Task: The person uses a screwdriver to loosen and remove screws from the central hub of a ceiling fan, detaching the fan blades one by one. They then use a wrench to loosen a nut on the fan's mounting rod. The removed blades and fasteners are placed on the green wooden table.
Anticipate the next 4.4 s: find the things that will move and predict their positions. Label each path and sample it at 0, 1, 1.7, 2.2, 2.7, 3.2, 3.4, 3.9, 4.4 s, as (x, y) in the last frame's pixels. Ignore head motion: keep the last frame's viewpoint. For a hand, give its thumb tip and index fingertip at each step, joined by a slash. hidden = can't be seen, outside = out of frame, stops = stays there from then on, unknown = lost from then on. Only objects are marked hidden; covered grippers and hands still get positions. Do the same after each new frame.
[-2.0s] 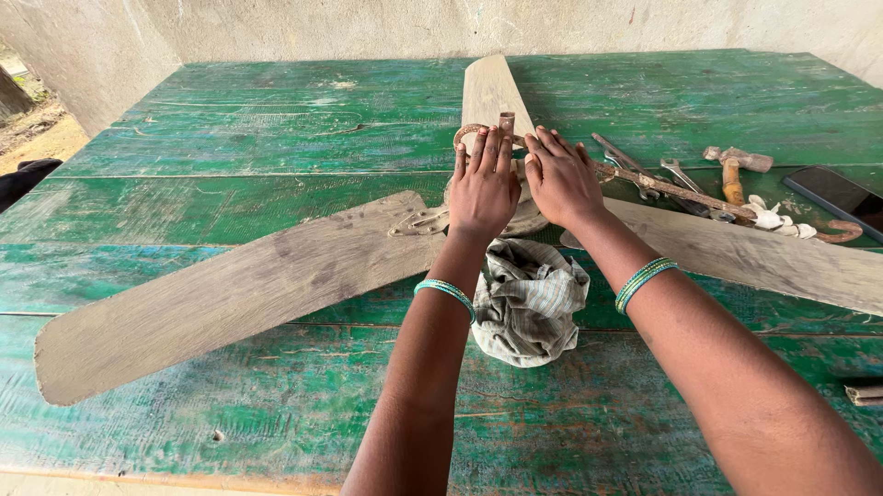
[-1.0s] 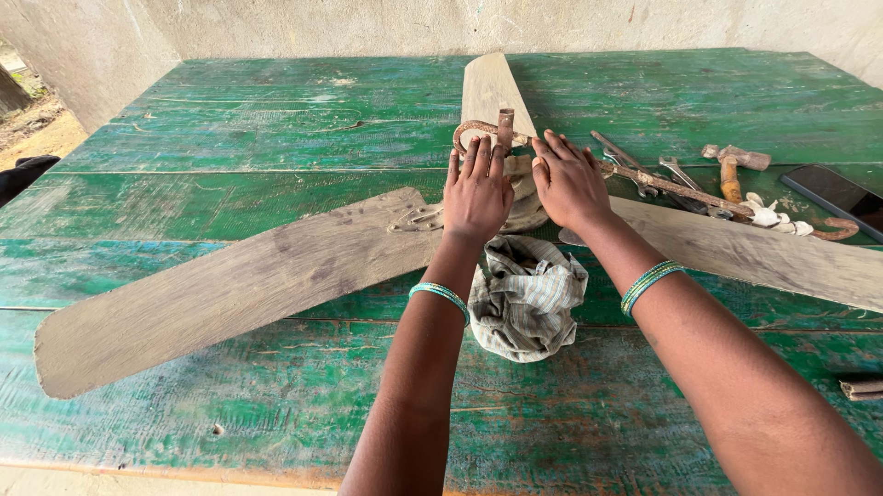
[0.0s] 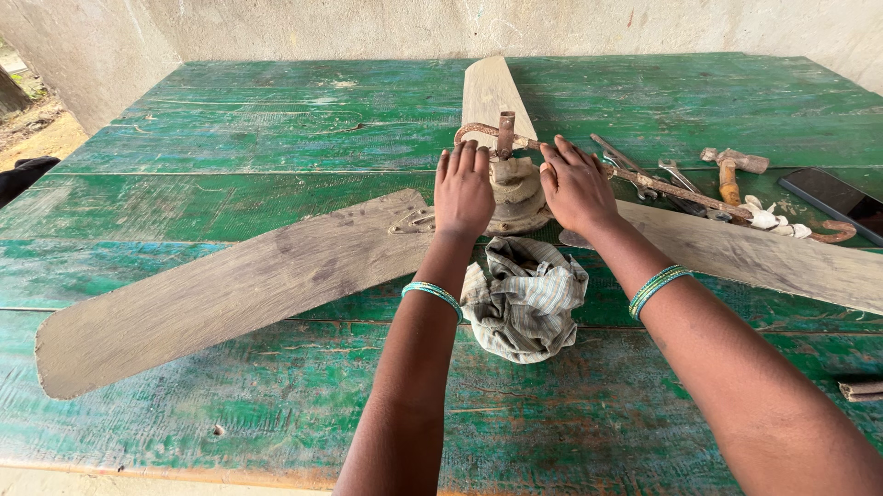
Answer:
rusty hooked mounting rod: (648, 182) (648, 187) (660, 193) (659, 191) (665, 186) (674, 160) (677, 145) (676, 172) (666, 195)
left hand: (479, 173)/(480, 146) (471, 195)/(457, 167) (484, 194)/(473, 155) (486, 191)/(453, 143) (481, 193)/(452, 135) (478, 188)/(446, 135) (480, 184)/(450, 137) (488, 185)/(444, 143) (483, 194)/(443, 146)
right hand: (546, 169)/(546, 144) (575, 191)/(569, 166) (604, 184)/(599, 172) (606, 181)/(602, 169) (614, 179)/(604, 159) (616, 155)/(600, 142) (617, 148)/(602, 135) (608, 163)/(599, 152) (604, 179)/(596, 166)

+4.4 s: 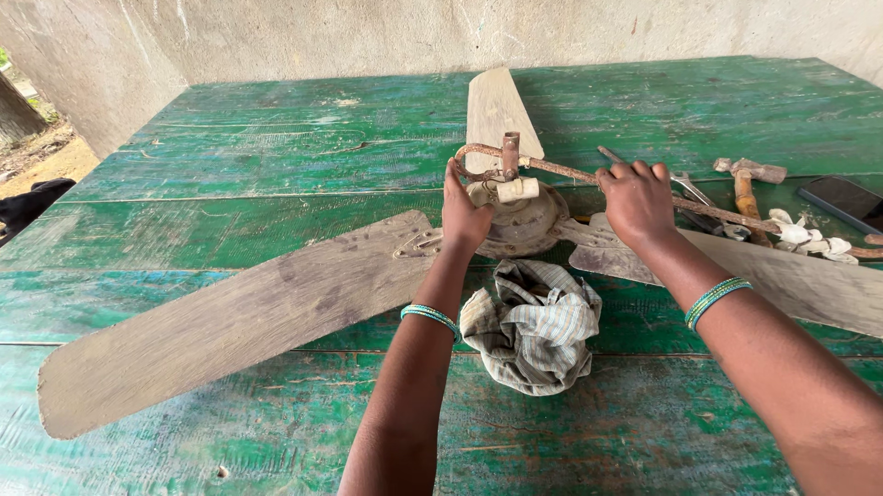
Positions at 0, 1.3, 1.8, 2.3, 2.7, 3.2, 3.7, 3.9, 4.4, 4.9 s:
dusty three-blade ceiling fan: (520, 220) (521, 218) (520, 213) (516, 209) (507, 206) stops
rusty hooked mounting rod: (675, 201) (657, 196) (657, 196) (657, 196) (642, 188) (660, 195) (635, 190) stops
left hand: (487, 206)/(445, 159) (502, 212)/(452, 171) (495, 207)/(451, 175) (494, 198)/(462, 173) (596, 195)/(591, 170) (676, 207)/(666, 161) (675, 226)/(671, 186) (673, 237)/(676, 198) stops
right hand: (610, 186)/(601, 173) (578, 226)/(575, 221) (583, 248)/(574, 233) (595, 192)/(588, 185) (689, 167)/(684, 163) (739, 189)/(730, 181) (646, 187)/(640, 185) (656, 195)/(640, 199) (646, 198)/(652, 210) (652, 201)/(657, 210)

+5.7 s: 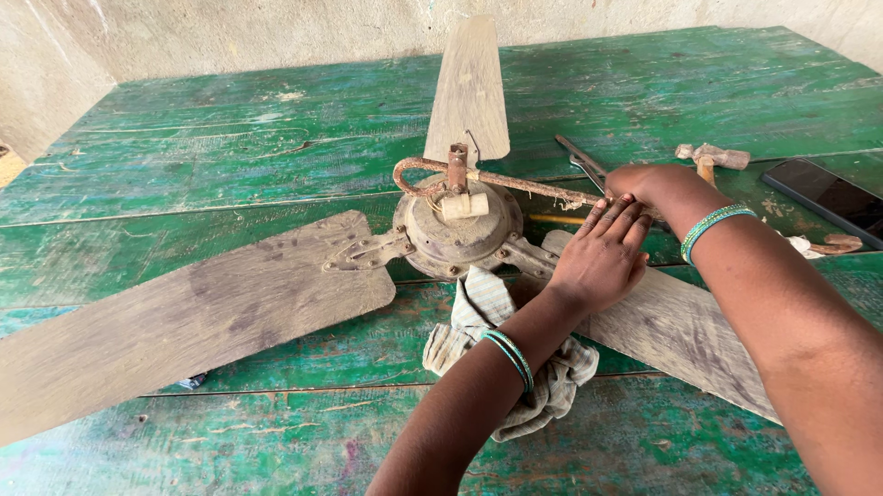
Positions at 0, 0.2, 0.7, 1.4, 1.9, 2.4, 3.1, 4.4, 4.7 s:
crumpled checked cloth: (544, 375) (544, 375) (544, 375) (544, 375) (544, 375) (519, 369) (442, 399) stops
green and yellow screwdriver: (568, 220) (584, 208) (642, 162) (668, 87) (598, 277) hidden (465, 290) (548, 148) (533, 153)
left hand: (644, 254)/(644, 213) (642, 255)/(642, 212) (642, 257)/(643, 215) (640, 247)/(639, 200) (617, 250)/(595, 212) (518, 363)/(527, 313) (545, 217)/(528, 172) (523, 260)/(500, 222) (521, 260)/(501, 223)
right hand: (623, 204)/(626, 210) (628, 203)/(632, 208) (610, 177)/(609, 175) (637, 90)/(619, 65) (595, 188)/(569, 152) (590, 199)/(577, 182) (617, 143)/(602, 144) (599, 85)/(597, 48) (582, 94)/(593, 70)

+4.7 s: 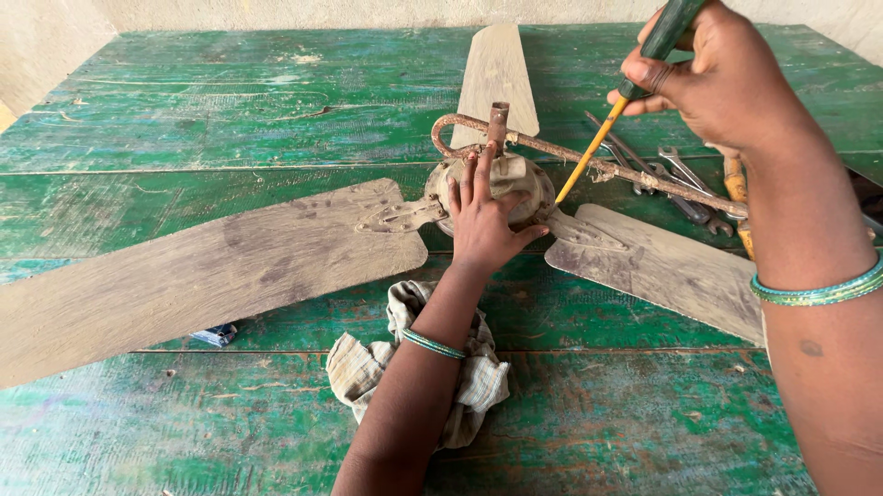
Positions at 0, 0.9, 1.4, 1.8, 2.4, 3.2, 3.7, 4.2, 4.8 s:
dusty three-blade ceiling fan: (491, 194) (491, 197) (489, 199) (492, 202) (498, 206) (491, 205) (489, 209) (492, 209) (495, 220)
rusty hooked mounting rod: (618, 171) (618, 171) (603, 173) (602, 176) (610, 175) (604, 177) (604, 180) (606, 180) (613, 188)
green and yellow screwdriver: (622, 102) (607, 103) (621, 105) (630, 107) (612, 109) (612, 109) (615, 110) (607, 111) (611, 117)
left hand: (545, 235)/(527, 197) (549, 234)/(527, 195) (516, 154)/(471, 132) (513, 127)/(454, 114) (468, 122)/(467, 130) (439, 121)/(449, 148) (432, 124)/(441, 149) (480, 146)/(482, 134) (494, 157)/(480, 161)
right hand: (631, 67)/(644, 43) (617, 67)/(628, 37) (639, 63)/(652, 38) (654, 70)/(666, 44) (620, 83)/(634, 36) (624, 81)/(638, 38) (625, 82)/(640, 41) (621, 79)/(635, 42) (624, 89)/(638, 52)

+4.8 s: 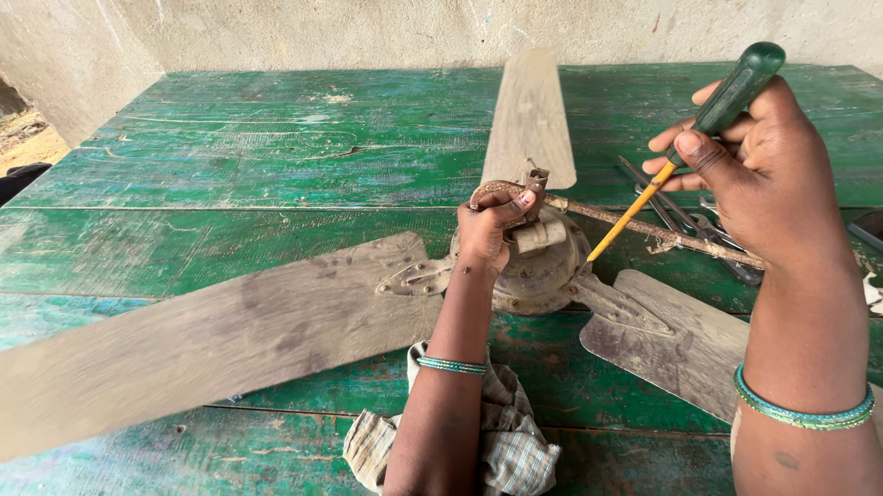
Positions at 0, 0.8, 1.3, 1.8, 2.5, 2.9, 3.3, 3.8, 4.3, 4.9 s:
dusty three-blade ceiling fan: (528, 265) (526, 274) (524, 272) (524, 274) (508, 274) (512, 272) stops
rusty hooked mounting rod: (660, 233) (659, 243) (655, 240) (648, 242) (641, 251) stops
green and yellow screwdriver: (669, 168) (687, 188) (670, 181) (660, 183) (649, 189) (686, 166) (670, 160) (674, 159) (663, 166) (663, 166)
left hand: (529, 197)/(514, 200) (518, 206)/(500, 206) (509, 199)/(498, 200) (469, 160)/(470, 167) (604, 276)/(587, 271) (575, 296)/(574, 300) (567, 293)/(564, 292) (570, 294)/(567, 291) stops
right hand: (685, 139)/(703, 99) (711, 152)/(728, 105) (688, 152)/(701, 107) (680, 154)/(687, 109) (654, 164)/(669, 122) (679, 160)/(687, 130) (656, 167)/(665, 134) (657, 166)/(666, 135) (647, 173)/(658, 143) (645, 172)/(657, 144)

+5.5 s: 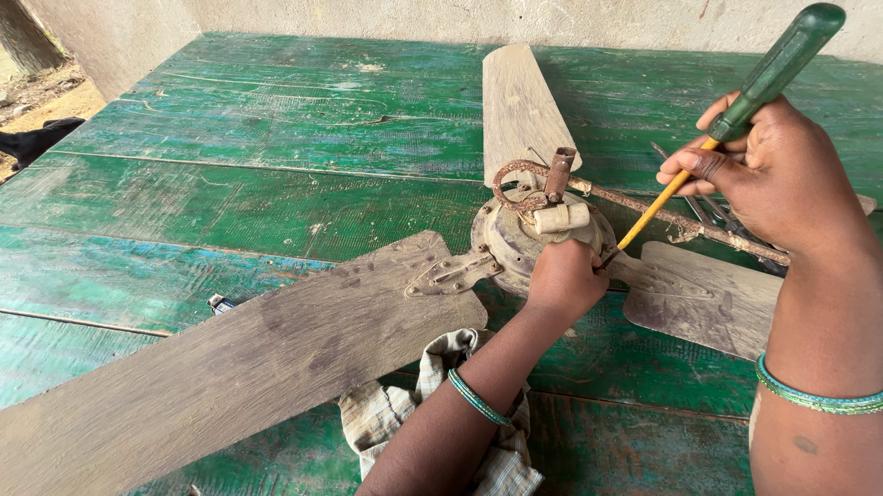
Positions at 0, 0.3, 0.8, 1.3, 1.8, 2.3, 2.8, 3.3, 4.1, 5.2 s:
rusty hooked mounting rod: (682, 223) (682, 223) (682, 223) (682, 223) (682, 223) (682, 223) (682, 223) (700, 224) (700, 222) (700, 230)
green and yellow screwdriver: (712, 143) (713, 143) (714, 143) (714, 144) (713, 143) (707, 142) (686, 136) (675, 136) (724, 159) (730, 171)
left hand: (601, 276)/(594, 273) (601, 277)/(595, 272) (601, 276)/(596, 273) (601, 276)/(595, 271) (602, 276)/(596, 271) (602, 276)/(596, 273) (621, 276)/(607, 266) (531, 161)/(515, 172) (552, 183)/(521, 182) (549, 183)/(525, 189)
right hand: (691, 150)/(704, 122) (693, 150)/(706, 121) (694, 150)/(708, 124) (694, 151)/(708, 120) (693, 151)/(706, 126) (689, 150)/(705, 121) (671, 145)/(681, 117) (661, 145)/(666, 113) (702, 164)/(725, 141) (830, 56)/(813, 77)

